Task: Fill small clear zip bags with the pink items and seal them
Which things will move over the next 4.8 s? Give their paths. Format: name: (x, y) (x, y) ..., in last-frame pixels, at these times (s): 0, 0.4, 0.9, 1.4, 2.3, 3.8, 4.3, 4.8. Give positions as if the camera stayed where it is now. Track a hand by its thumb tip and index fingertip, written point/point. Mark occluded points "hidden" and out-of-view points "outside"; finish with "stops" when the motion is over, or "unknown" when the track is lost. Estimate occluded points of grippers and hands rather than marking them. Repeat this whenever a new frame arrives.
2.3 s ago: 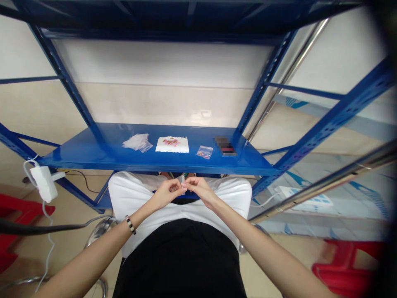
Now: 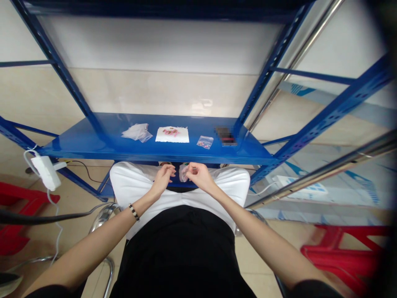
small clear zip bag: (184, 172) (182, 170) (166, 137) (167, 121) (173, 120) (161, 109) (149, 119) (174, 126)
left hand: (173, 168)/(175, 169) (176, 170)/(178, 172) (157, 140)/(158, 140) (161, 120)/(162, 121) (172, 118)/(173, 119) (155, 98)/(157, 100) (141, 114)/(141, 113) (171, 119)/(176, 122)
right hand: (187, 173)/(192, 175) (191, 170)/(194, 169) (194, 146)/(194, 141) (183, 132)/(182, 121) (182, 133)/(182, 124) (183, 132)/(183, 123) (182, 129)/(178, 124) (180, 125)/(179, 121)

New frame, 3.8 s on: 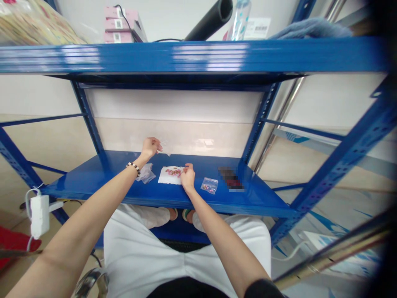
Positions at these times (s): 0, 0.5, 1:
small clear zip bag: (164, 151) (152, 161) (176, 168)
left hand: (159, 143)/(161, 145) (145, 157)/(145, 155) (173, 162)/(178, 164)

